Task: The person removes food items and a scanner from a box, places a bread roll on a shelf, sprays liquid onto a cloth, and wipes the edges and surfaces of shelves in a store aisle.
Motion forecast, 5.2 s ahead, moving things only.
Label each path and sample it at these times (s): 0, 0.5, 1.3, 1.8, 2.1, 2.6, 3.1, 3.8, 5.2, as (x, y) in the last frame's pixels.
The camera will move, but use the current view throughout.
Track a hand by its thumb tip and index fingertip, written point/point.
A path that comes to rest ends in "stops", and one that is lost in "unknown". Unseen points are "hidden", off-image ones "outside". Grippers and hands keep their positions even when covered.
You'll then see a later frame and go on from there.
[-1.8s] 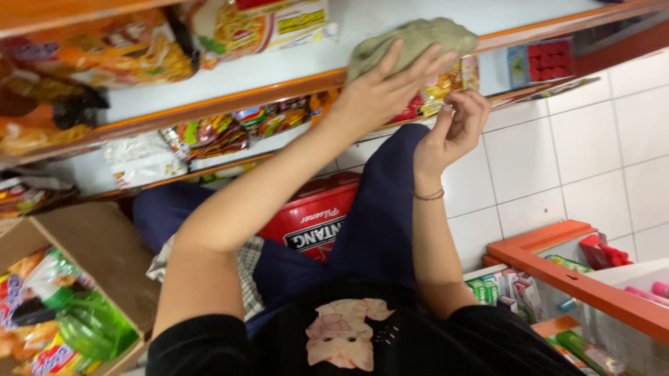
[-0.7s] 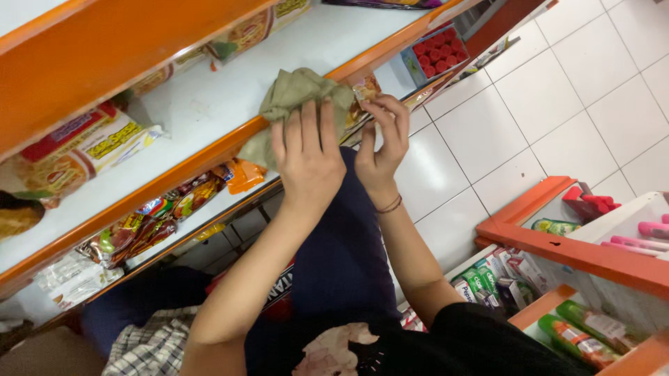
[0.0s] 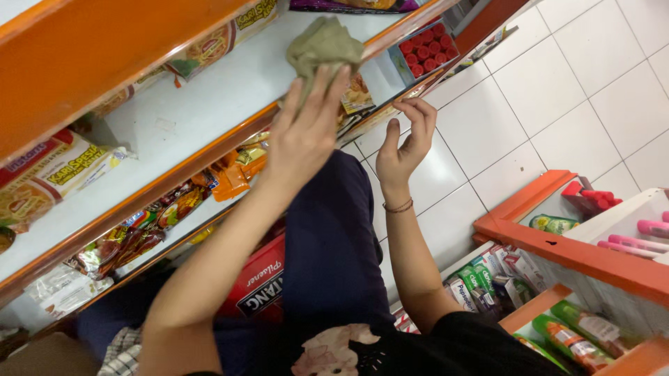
olive green cloth: (322, 54) (322, 72) (242, 121) (80, 194) (18, 231) outside outside outside outside
black and white checkered cloth: (123, 353) (123, 353) (123, 353) (123, 353) (123, 353) (123, 353) (123, 353) (123, 353) (13, 352)
left hand: (328, 105)/(333, 74) (339, 110)/(351, 71) (248, 153)/(253, 131) (125, 206)/(124, 184) (78, 234)/(73, 214) (16, 273)/(10, 252) outside outside (90, 341)/(9, 343)
right hand: (393, 120)/(395, 106) (384, 120)/(385, 105) (352, 132)/(351, 118) (248, 176)/(237, 166) (167, 213)/(146, 209) (79, 257)/(54, 260) (28, 306)/outside (29, 333)/(34, 323) (83, 306)/(61, 296)

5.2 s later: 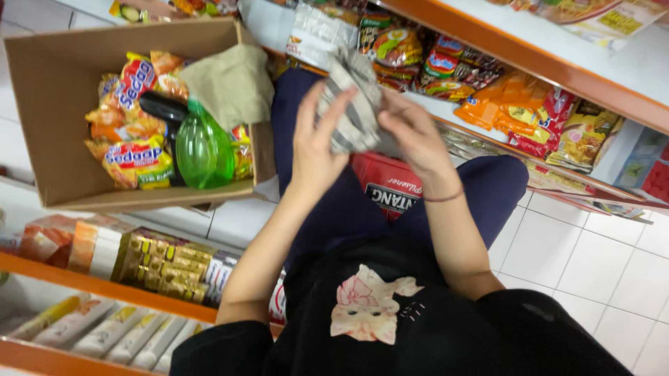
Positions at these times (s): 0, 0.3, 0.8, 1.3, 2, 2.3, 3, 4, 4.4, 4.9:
black and white checkered cloth: (352, 102) (353, 5) (363, 16) (453, 37) (378, 9) (373, 6) outside (478, 54) (559, 93) (649, 142)
orange instant noodle packet: outside outside outside outside (236, 31) (231, 36) stops
left hand: (342, 142)/(349, 91) (374, 50)/outside (403, 51)/(361, 8) (455, 58)/(478, 38) (374, 19)/(401, 1) (373, 11)/outside (378, 14)/outside (499, 64)/(517, 50) (577, 103)/(599, 95) outside
right hand: (380, 117)/(370, 93) (478, 72)/(504, 36) (475, 71)/(495, 24) (465, 97)/(481, 63) (472, 83)/(473, 55) (470, 82)/(474, 55) (469, 85)/(472, 57) (507, 107)/(523, 88) (596, 147)/(619, 137) (666, 205)/outside

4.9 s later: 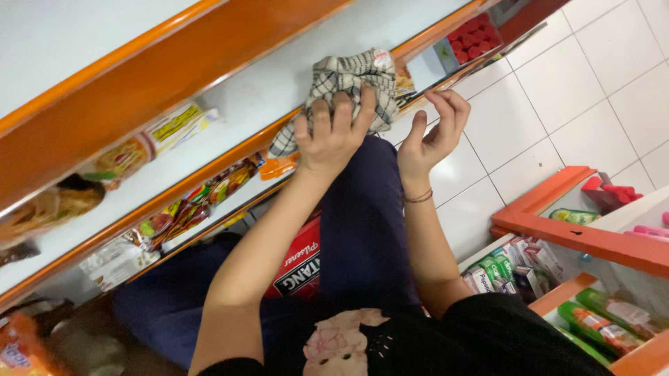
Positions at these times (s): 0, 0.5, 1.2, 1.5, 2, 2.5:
black and white checkered cloth: (345, 94) (439, 52) (442, 44) (479, 27) (498, 27) (552, 92)
left hand: (356, 97)/(360, 82) (439, 61)/(453, 42) (458, 61)/(458, 38) (485, 47)/(502, 12) (514, 34)/outside (514, 118)/(542, 74)
right hand: (419, 113)/(426, 96) (472, 107)/(484, 91) (491, 105)/(501, 87) (496, 100)/(507, 83) (495, 105)/(504, 87) (511, 131)/(532, 103)

